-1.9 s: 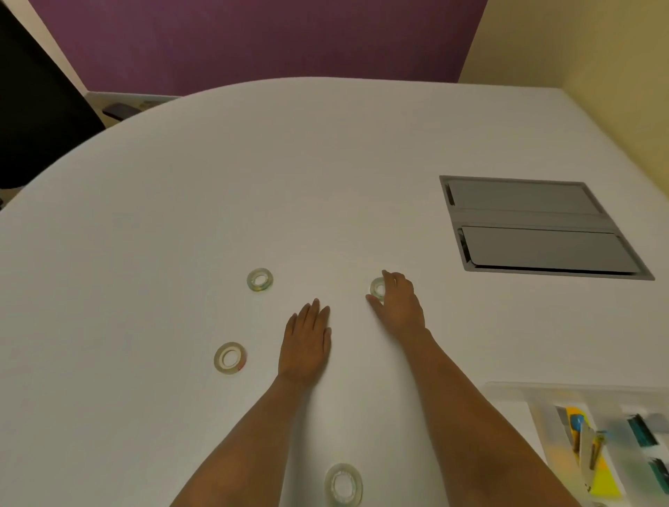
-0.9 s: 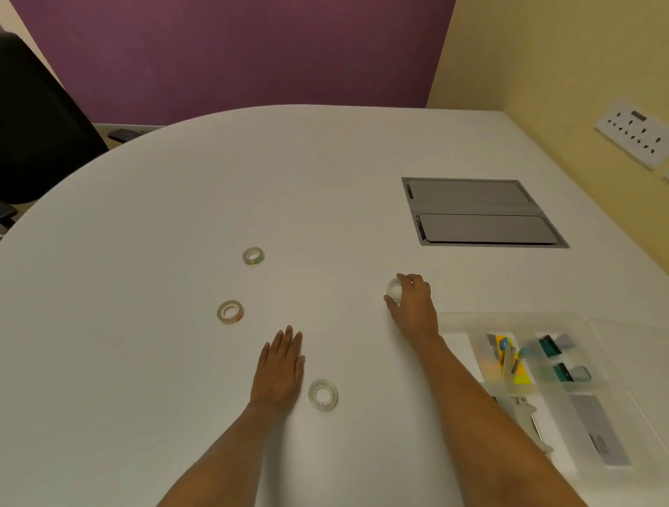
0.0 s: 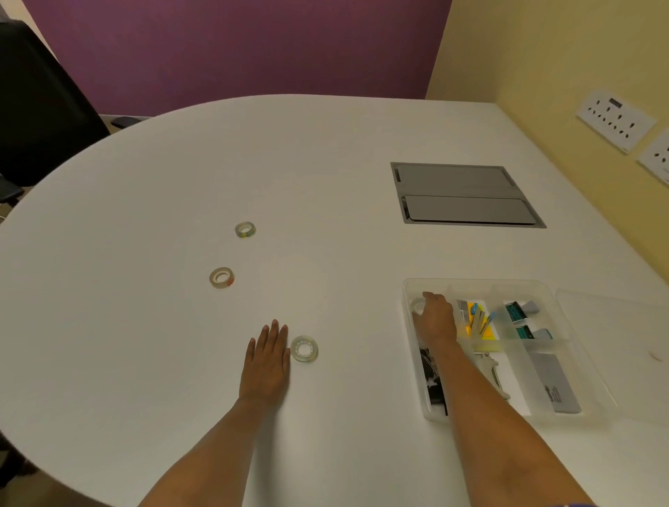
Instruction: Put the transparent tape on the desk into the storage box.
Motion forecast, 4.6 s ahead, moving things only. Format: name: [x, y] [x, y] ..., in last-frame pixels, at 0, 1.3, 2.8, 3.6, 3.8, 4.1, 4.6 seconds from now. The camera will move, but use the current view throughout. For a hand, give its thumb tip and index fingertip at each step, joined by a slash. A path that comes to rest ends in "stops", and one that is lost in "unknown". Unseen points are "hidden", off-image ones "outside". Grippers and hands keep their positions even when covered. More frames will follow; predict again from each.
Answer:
clear tape roll with green-yellow core: [304, 349] [304, 349] [433, 308] [429, 305] [428, 304] [429, 305] [434, 308]
left hand: [284, 347]/[280, 321] [282, 349]/[280, 322] [283, 348]/[280, 321] [282, 345]/[279, 318] [275, 337]/[273, 312] [274, 335]/[271, 310] [267, 324]/[264, 301]
right hand: [413, 312]/[427, 294] [323, 336]/[324, 317] [427, 316]/[445, 297] [431, 313]/[434, 302] [436, 313]/[434, 303] [435, 312]/[433, 303] [394, 272]/[397, 261]

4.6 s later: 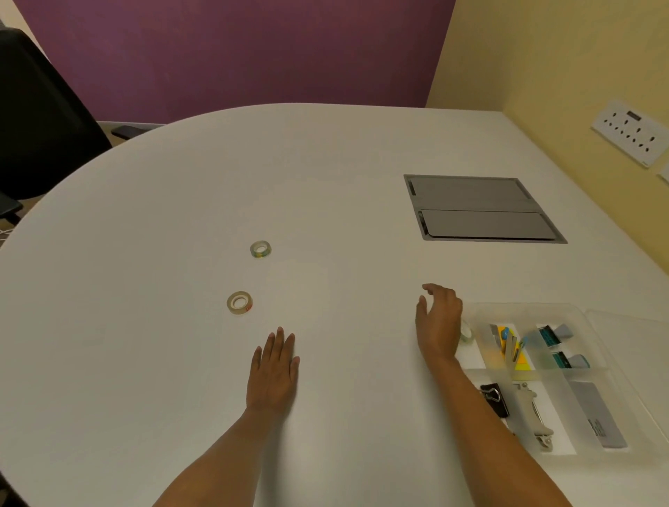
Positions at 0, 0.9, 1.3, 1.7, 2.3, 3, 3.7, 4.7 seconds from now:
small clear tape roll: [260, 249] [260, 249] [259, 249] [267, 245] [334, 261] [463, 332] [452, 345] [452, 350]
left hand: [291, 354]/[287, 328] [298, 286]/[288, 265] [302, 285]/[290, 263] [300, 286]/[292, 267] [312, 319]/[299, 295] [377, 361]/[361, 334] [380, 369]/[366, 340] [259, 364]/[250, 337]
right hand: [425, 298]/[427, 287] [274, 251]/[276, 236] [252, 255]/[259, 235] [261, 251]/[267, 232] [329, 269]/[339, 247] [455, 341]/[463, 315] [452, 344]/[447, 323] [305, 310]/[306, 290]

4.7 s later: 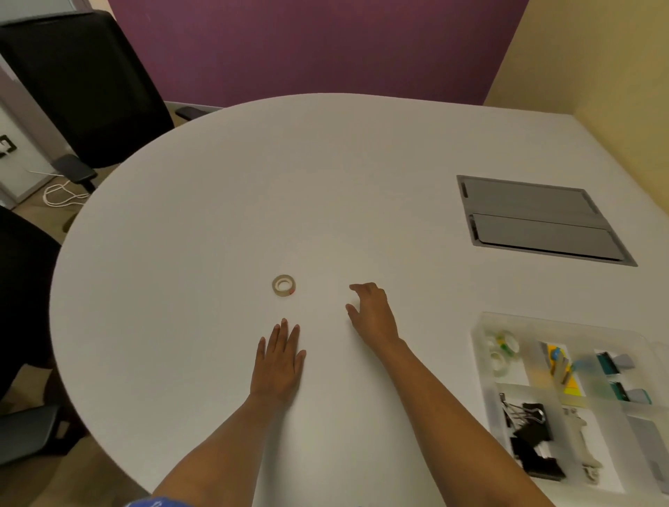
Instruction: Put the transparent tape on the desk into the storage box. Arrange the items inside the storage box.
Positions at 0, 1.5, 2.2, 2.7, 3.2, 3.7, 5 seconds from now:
tape roll with orange mark: [283, 284] [326, 290] [478, 329] [514, 354] [512, 356] hidden hidden
left hand: [298, 347]/[292, 320] [278, 332]/[273, 304] [385, 380]/[376, 347] [414, 389]/[401, 355] [425, 389]/[414, 357] [436, 360]/[430, 338] [509, 349]/[493, 349]
right hand: [348, 301]/[350, 281] [320, 299]/[329, 276] [474, 338]/[489, 313] [521, 367]/[520, 341] [526, 370]/[509, 351] [531, 348]/[518, 333] [528, 337]/[513, 328]

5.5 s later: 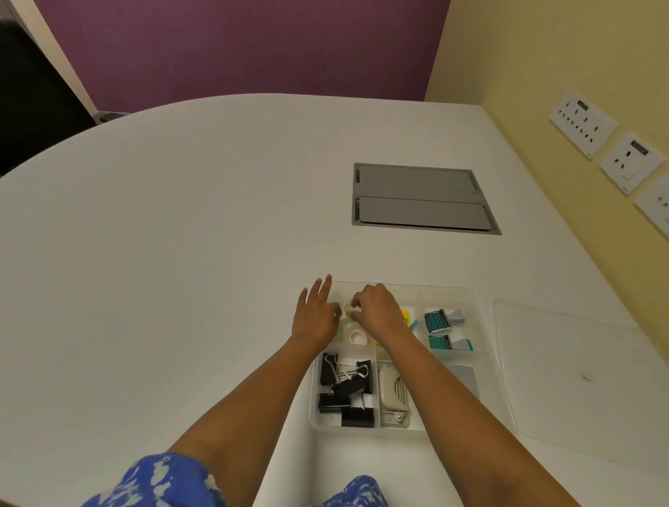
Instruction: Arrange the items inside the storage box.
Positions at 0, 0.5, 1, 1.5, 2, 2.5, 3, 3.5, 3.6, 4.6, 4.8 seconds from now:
tape roll with orange mark: hidden hidden hidden [351, 321] [351, 313] [354, 324] [358, 337] stops
right hand: [349, 307]/[355, 299] [360, 311]/[363, 306] [368, 313]/[362, 304] [352, 326]/[347, 321] [357, 319]/[352, 313] [355, 318]/[346, 312] [356, 323]/[349, 324] [363, 302]/[347, 291] [361, 304]/[344, 293] [366, 296]/[358, 282] [373, 294]/[362, 285]

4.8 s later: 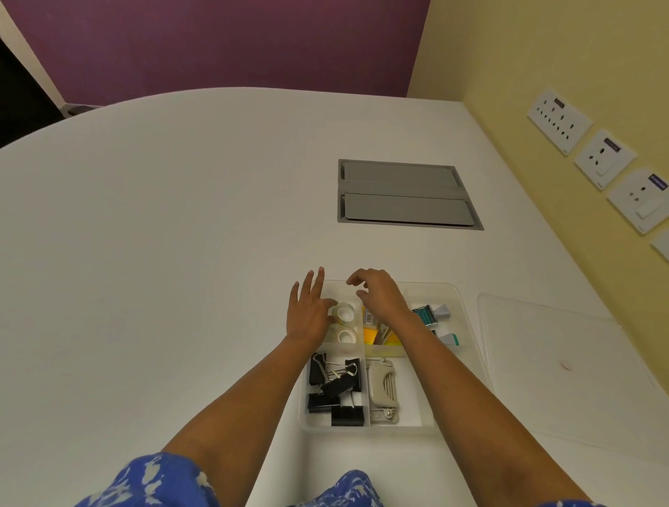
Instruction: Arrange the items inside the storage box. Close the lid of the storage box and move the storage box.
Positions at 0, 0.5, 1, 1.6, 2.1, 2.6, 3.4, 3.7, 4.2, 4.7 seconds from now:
clear plastic lid with red dot: [563, 366] [563, 366] [563, 366] [563, 366] [563, 366] [563, 366] [563, 366] [563, 366] [567, 367] [593, 348]
left hand: [341, 311]/[335, 300] [341, 312]/[335, 299] [331, 313]/[326, 300] [327, 310]/[322, 296] [313, 313]/[310, 295] [311, 325]/[311, 307] [501, 326]/[489, 305] [506, 339]/[486, 315] [513, 329]/[481, 319] [548, 280]/[543, 280]
right hand: [360, 291]/[349, 282] [347, 307]/[344, 294] [336, 312]/[335, 294] [340, 307]/[338, 289] [349, 311]/[353, 284] [366, 329]/[373, 303] [565, 342]/[569, 322] [598, 357]/[607, 339] [605, 355]/[615, 340] [626, 333]/[625, 330]

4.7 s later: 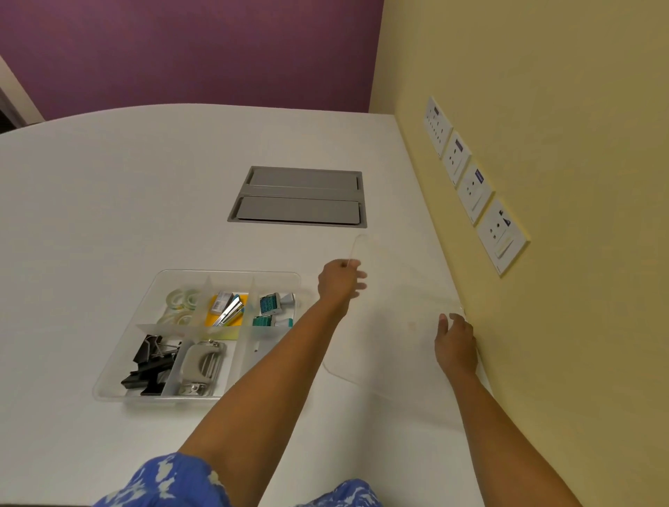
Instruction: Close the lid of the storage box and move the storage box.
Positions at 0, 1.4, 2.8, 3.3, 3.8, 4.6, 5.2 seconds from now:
clear plastic lid with red dot: [402, 326] [197, 249] [219, 337] [220, 333] [220, 332] [226, 329] [230, 331]
left hand: [350, 261]/[355, 263] [101, 247]/[108, 221] [147, 281]/[151, 276] [151, 276]/[161, 273] [152, 268]/[164, 265] [152, 272]/[163, 269] [159, 268]/[167, 273]
right hand: [444, 314]/[453, 313] [288, 252]/[301, 242] [293, 293]/[309, 288] [293, 277]/[304, 272] [297, 275]/[304, 274] [303, 275]/[307, 274] [305, 271]/[310, 288]

